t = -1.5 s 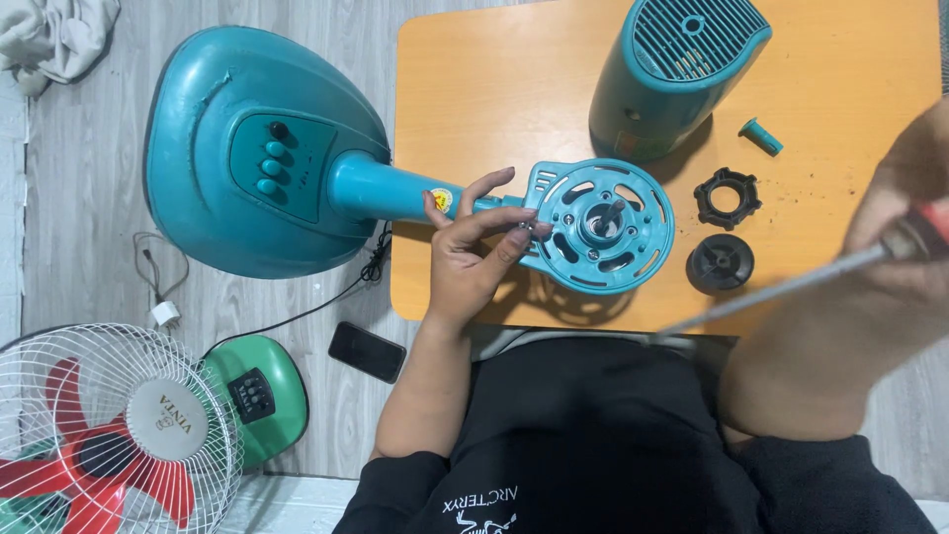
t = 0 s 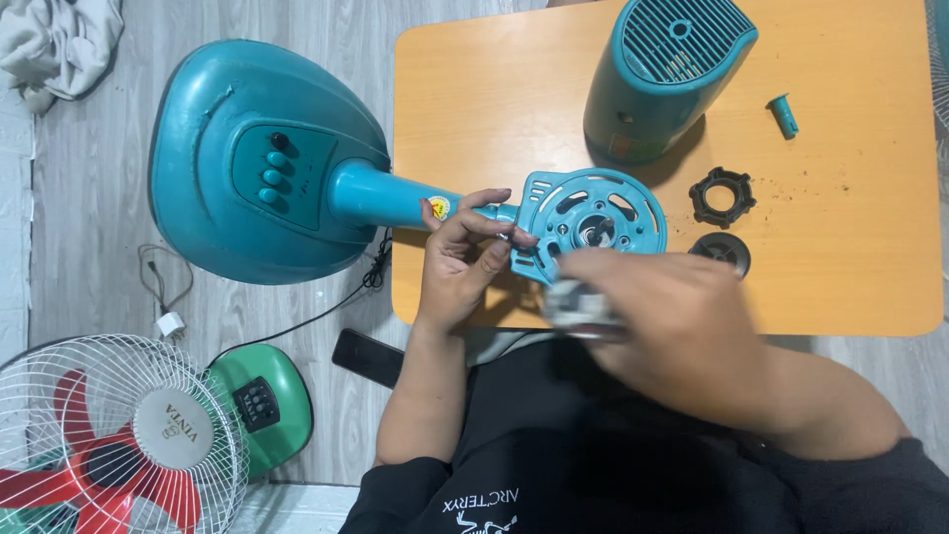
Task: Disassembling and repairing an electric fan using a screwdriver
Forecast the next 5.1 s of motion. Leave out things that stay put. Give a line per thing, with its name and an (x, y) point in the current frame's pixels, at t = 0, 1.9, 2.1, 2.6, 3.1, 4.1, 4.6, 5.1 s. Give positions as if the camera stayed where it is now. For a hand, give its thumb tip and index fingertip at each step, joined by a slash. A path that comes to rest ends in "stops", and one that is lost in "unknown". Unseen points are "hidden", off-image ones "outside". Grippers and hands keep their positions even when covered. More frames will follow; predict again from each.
screwdriver with stars-and-stripes handle: (578, 306) (772, 285) (761, 288) (749, 280) (739, 291) (911, 244) (851, 226) (764, 200)
small metal screw: (512, 236) (529, 233) (527, 232) (534, 232) (533, 232) (611, 170) (607, 190) (600, 224)
left hand: (512, 250)/(509, 238) (527, 234)/(516, 227) (529, 234)/(521, 229) (538, 245)/(527, 235) (539, 246)/(529, 240) (569, 304)/(549, 207) (573, 317)/(550, 204) (560, 317)/(543, 216)
right hand: (583, 309)/(573, 259) (940, 353)/(937, 296) (931, 361)/(931, 304) (915, 361)/(937, 285) (882, 396)/(920, 302) (918, 320)/(919, 262) unknown

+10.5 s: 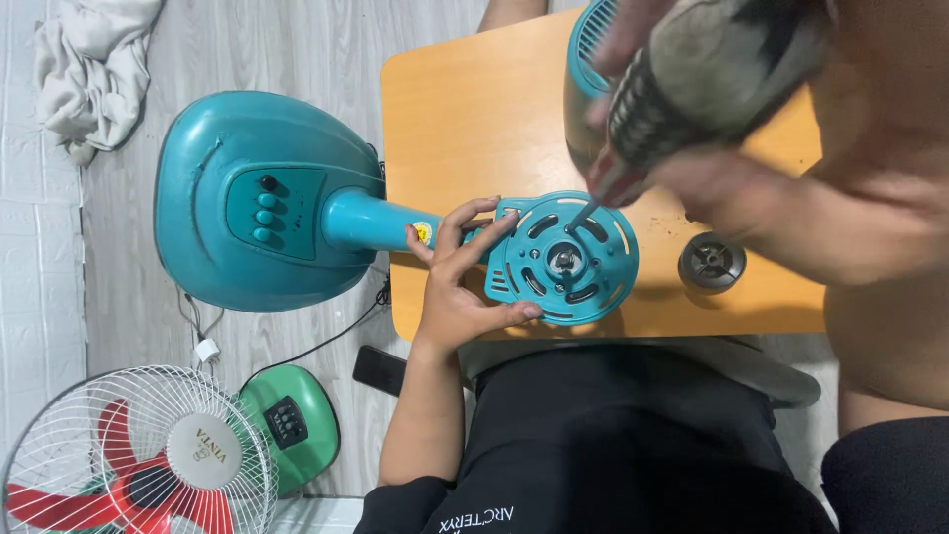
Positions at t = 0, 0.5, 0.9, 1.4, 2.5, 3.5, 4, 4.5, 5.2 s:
screwdriver with stars-and-stripes handle: hidden (671, 216) (703, 216) (718, 213) (699, 187) (667, 232) (679, 152) (859, 204) (823, 201)

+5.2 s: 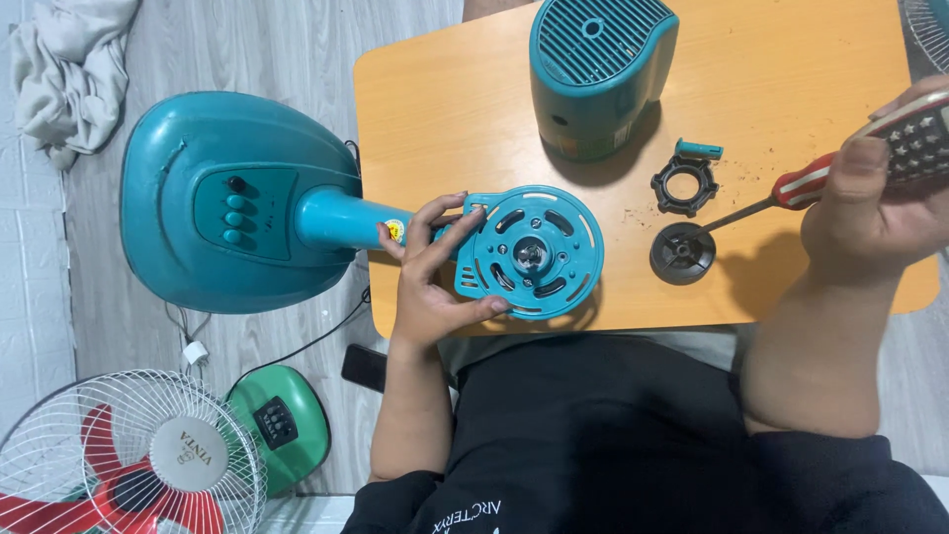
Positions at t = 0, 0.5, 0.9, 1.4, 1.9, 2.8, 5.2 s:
screwdriver with stars-and-stripes handle: (786, 191) (785, 99) (785, 56) (785, 14) (709, 42) (670, 104) hidden
small metal screw: hidden hidden hidden (530, 165) (494, 177) (485, 189) (478, 204)
left hand: (515, 311)/(488, 217) (524, 285)/(498, 215) (528, 299)/(530, 219) (515, 231)/(506, 178) (492, 205)/(486, 173) (494, 207)/(489, 181) (489, 215)/(476, 177)

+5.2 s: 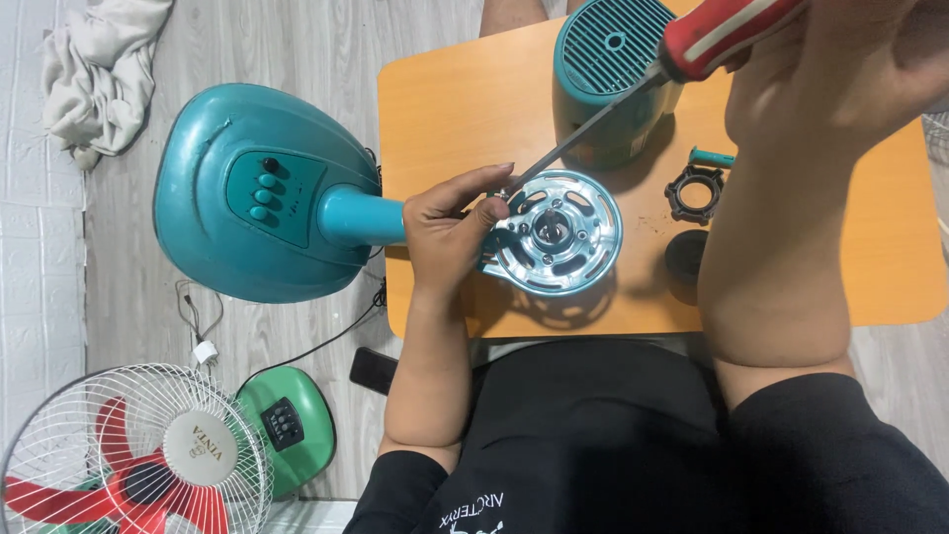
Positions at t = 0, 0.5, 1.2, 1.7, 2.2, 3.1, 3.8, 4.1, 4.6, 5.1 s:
screwdriver with stars-and-stripes handle: hidden hidden (648, 171) (625, 174) (622, 171) (616, 165) (630, 155) (619, 156) (618, 175) (658, 157)
small metal screw: (501, 196) (521, 209) (570, 240) (570, 239) (568, 240) (566, 242) (573, 239) (566, 241) (564, 240) (573, 240)
left hand: (512, 206)/(500, 170) (541, 211)/(550, 186) (536, 218)/(545, 186) stops

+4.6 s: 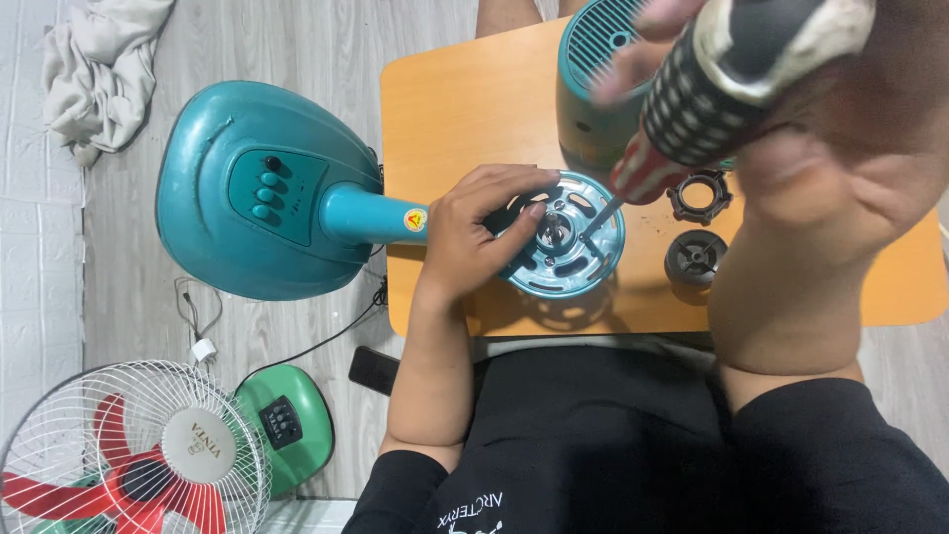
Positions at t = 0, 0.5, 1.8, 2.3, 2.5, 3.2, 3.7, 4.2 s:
screwdriver with stars-and-stripes handle: (641, 172) (680, 156) (652, 155) (668, 145) (650, 163) (621, 180) (658, 145) hidden
right hand: (703, 156)/outside (740, 113)/outside (827, 151)/(831, 95) (760, 101)/(812, 58) (885, 78)/(870, 53) (696, 164)/(784, 53) (655, 83)/(740, 16) unknown

